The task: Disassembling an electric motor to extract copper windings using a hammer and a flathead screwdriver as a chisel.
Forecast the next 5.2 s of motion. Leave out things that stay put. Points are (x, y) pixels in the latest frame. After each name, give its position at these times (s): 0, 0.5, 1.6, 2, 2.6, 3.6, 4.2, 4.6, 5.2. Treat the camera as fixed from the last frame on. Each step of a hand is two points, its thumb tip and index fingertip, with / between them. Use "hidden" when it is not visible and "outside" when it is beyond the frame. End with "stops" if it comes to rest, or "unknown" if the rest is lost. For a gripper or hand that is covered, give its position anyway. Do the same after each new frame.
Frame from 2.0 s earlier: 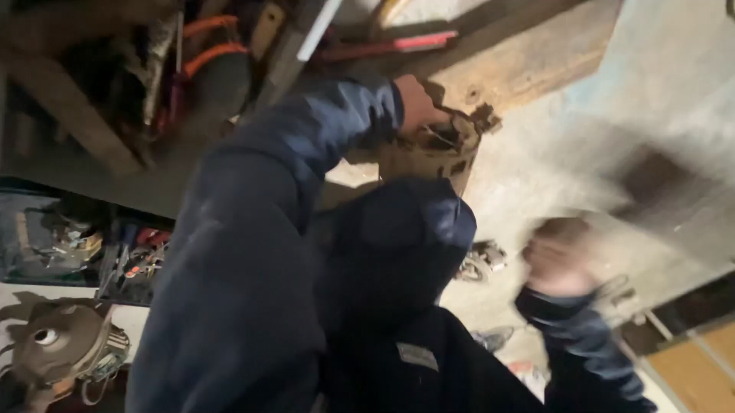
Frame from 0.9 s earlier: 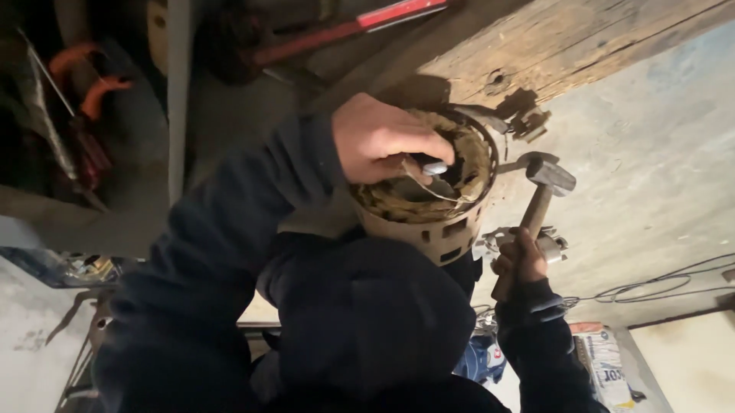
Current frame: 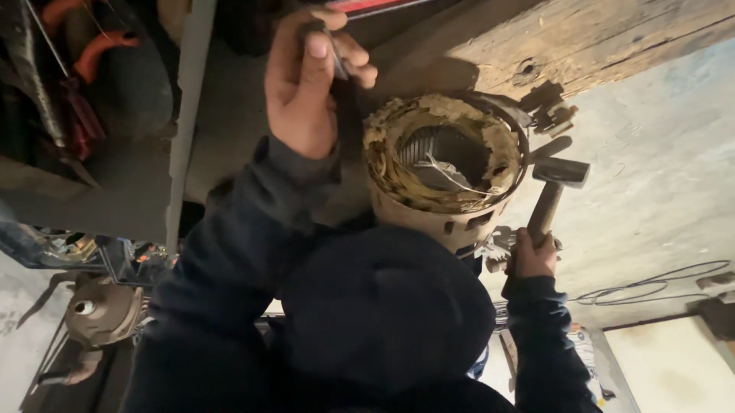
short sledgehammer with wooden handle: (550, 195) (549, 199) (652, 262) outside outside (520, 150) stops
cylindrical motor stator with windings: (446, 170) (446, 170) (446, 170) (446, 170) (446, 170) (440, 172) (431, 162) (430, 169) (401, 158)
flathead screwdriver used as a chisel: (333, 55) (423, 115) (444, 145) (412, 134) (404, 126) hidden (379, 173) (387, 182) (403, 198)
left hand: (313, 46)/(335, 32) (439, 126)/(452, 109) (433, 155)/(465, 132) (421, 147)/(447, 124) (419, 153)/(425, 139) (358, 165)/(349, 117) (389, 210)/(394, 152) (398, 237)/(402, 199) (385, 222)/(406, 203)
right hand: (521, 229)/(526, 236) (518, 230)/(524, 236) (627, 362)/(663, 315) (654, 344)/(693, 311) (637, 302)/(638, 268) (463, 245)/(520, 208) (424, 213)/(497, 146) (413, 228)/(492, 163) (390, 204)/(471, 160)

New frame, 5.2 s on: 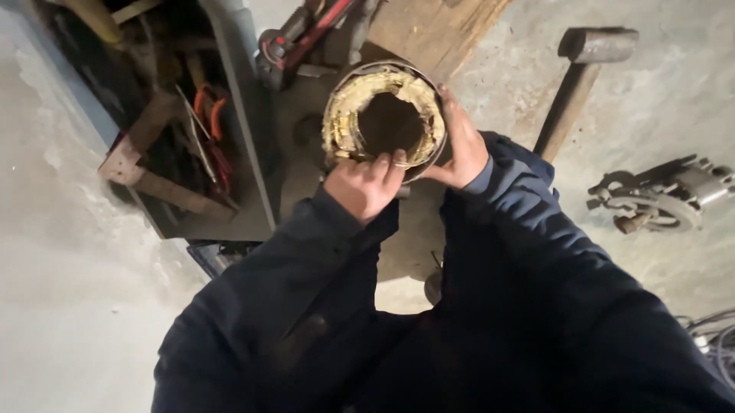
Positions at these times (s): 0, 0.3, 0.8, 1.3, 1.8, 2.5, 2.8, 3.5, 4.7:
cylindrical motor stator with windings: (385, 119) (391, 77) (390, 79) (383, 87) (386, 96) (380, 101) (379, 104) (407, 83) (397, 88)
flathead screwdriver used as a chisel: (378, 141) (382, 143) (280, 73) (333, 74) (326, 83) (321, 97) (323, 101) hidden hidden
left hand: (389, 176)/(396, 151) (398, 147)/(393, 109) (311, 78)/(285, 49) (339, 98)/(319, 32) (338, 96)/(328, 32) (333, 111)/(318, 60) (339, 116)/(322, 66) (368, 138)/(327, 44) (369, 151)/(334, 61)
right hand: (415, 173)/(452, 95) (405, 148)/(457, 56) (405, 150)/(450, 68) (394, 157)/(439, 82) (387, 161)/(423, 109) (384, 168)/(420, 117) (382, 166)/(421, 117) (450, 124)/(480, 51) (439, 145)/(449, 47)

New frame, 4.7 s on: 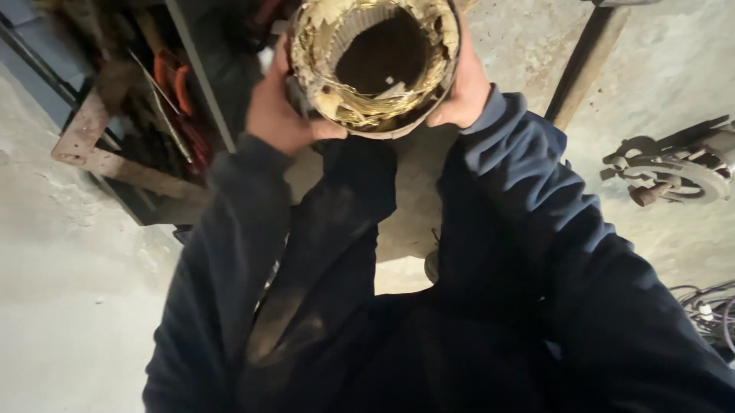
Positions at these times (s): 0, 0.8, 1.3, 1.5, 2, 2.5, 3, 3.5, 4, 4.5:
cylindrical motor stator with windings: (376, 60) (385, 75) (378, 70) (386, 68) (384, 78) (359, 81) (358, 80) (362, 83) (361, 77) (383, 92)
flathead screwdriver used as a chisel: hidden hidden hidden hidden outside (315, 6) (313, 10) (338, 32) (339, 39) (376, 23)
left hand: (350, 136)/(298, 29) (326, 107)/(304, 29) (324, 101)/(297, 30) (310, 99)/(294, 29) outside (329, 17)/outside (324, 20)/outside (337, 39)/(361, 8) (344, 47)/(365, 24) (395, 89)/(383, 19)
right hand: (430, 126)/outside (403, 152)/(456, 45) (395, 152)/(461, 53) (399, 149)/(462, 53) (388, 165)/(450, 65) (370, 170)/(419, 83) (372, 167)/(419, 79) (382, 170)/(426, 73) (389, 165)/(426, 68) (405, 165)/(446, 66)

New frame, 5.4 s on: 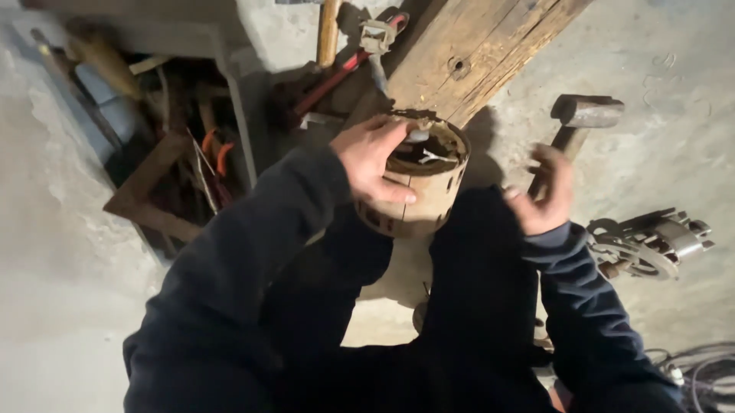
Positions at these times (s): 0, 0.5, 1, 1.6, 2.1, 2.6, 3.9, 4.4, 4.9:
cylindrical motor stator with windings: (413, 172) (400, 156) (386, 160) (396, 148) (410, 151) (410, 149) (395, 176) (390, 164) (374, 151)
flathead screwdriver used as a chisel: (416, 135) (332, 88) hidden hidden hidden hidden hidden (309, 207) (321, 192)
left hand: (410, 201)/(418, 128) (350, 95)/(349, 85) (343, 162)/(329, 145) (350, 147)/(337, 109) (368, 151)/(334, 107) (369, 146)/(351, 91) (370, 155)/(344, 104) (329, 206)/(316, 207) (333, 202)/(325, 186)
right hand: (508, 190)/(542, 148) (395, 220)/(457, 132) (421, 201)/(424, 131) (401, 208)/(451, 135) (390, 207)/(450, 158) (393, 210)/(472, 163) (450, 164)/(403, 147) (380, 231)/(446, 165) (358, 217)/(442, 159)

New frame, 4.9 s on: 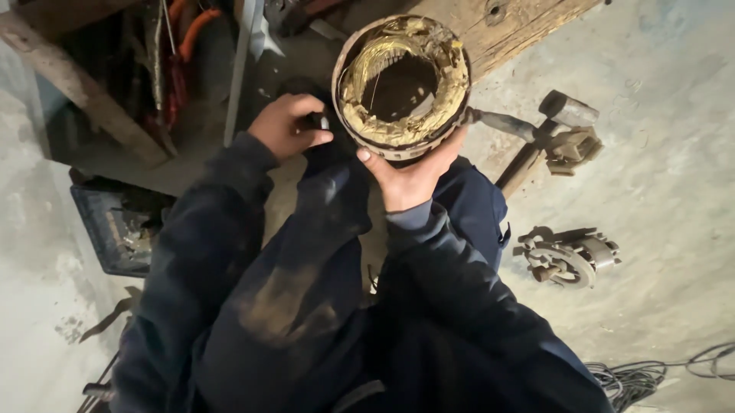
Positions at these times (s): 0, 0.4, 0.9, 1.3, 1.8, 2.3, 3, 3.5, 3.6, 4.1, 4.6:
cylindrical motor stator with windings: (402, 89) (399, 97) (390, 109) (388, 105) (392, 109) (395, 104) (425, 86) stops
flathead screwdriver used as a chisel: (316, 122) (302, 90) hidden hidden hidden hidden (333, 78) (339, 73) (339, 73) hidden hidden
left hand: (326, 137)/(322, 116) (321, 100)/(313, 72) (372, 89)/(358, 36) (366, 66)/(367, 40) (337, 65)/(327, 53) (351, 43)/(342, 41) (368, 85)/(363, 53) (369, 73)/(369, 49) (367, 74)/(366, 48) (365, 101)/(385, 75) (453, 151)/(482, 142)
right hand: (360, 155)/(464, 122) (359, 164)/(460, 130) (355, 175)/(445, 135) (354, 172)/(446, 131) (363, 178)/(441, 140) (365, 173)/(456, 140) (392, 162)/(478, 129) (396, 154)/(483, 124) (395, 151)/(481, 120) (394, 152)/(479, 123) (392, 154)/(435, 137)

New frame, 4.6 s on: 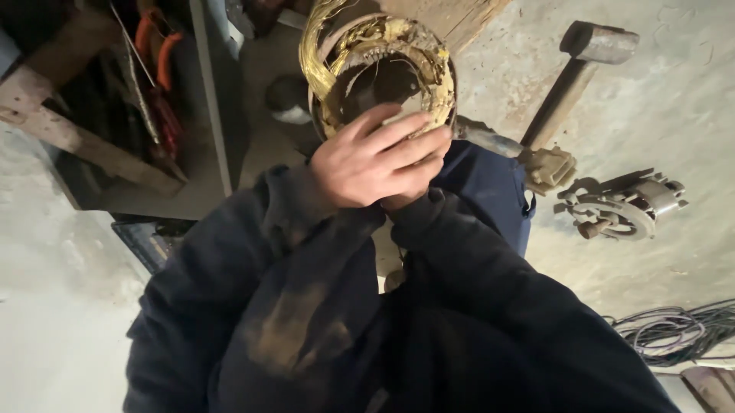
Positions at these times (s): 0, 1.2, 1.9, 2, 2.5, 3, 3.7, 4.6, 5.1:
short sledgehammer with wooden handle: (577, 78) (577, 78) (577, 78) (577, 78) (559, 68) (597, 180) (445, 169) (485, 198) (454, 138)
cylindrical motor stator with windings: (382, 89) (424, 60) (416, 65) (408, 63) (392, 72) (400, 71) (408, 61) (417, 53) (414, 54)
left hand: (416, 172)/(443, 159) (425, 154)/(466, 125) (421, 120)/(458, 98) (424, 114)/(455, 95) (415, 103)/(438, 78) (425, 101)/(447, 78) (427, 84)/(440, 63) (431, 81)/(445, 62) (416, 72)/(436, 51)
right hand: (380, 153)/(414, 133) (406, 121)/(423, 70) (481, 163)/(508, 135) (537, 157)/(555, 140) (513, 132)/(538, 127) (543, 222)/(554, 215) (434, 170)/(446, 162) (447, 166)/(451, 156) (440, 158)/(446, 151)

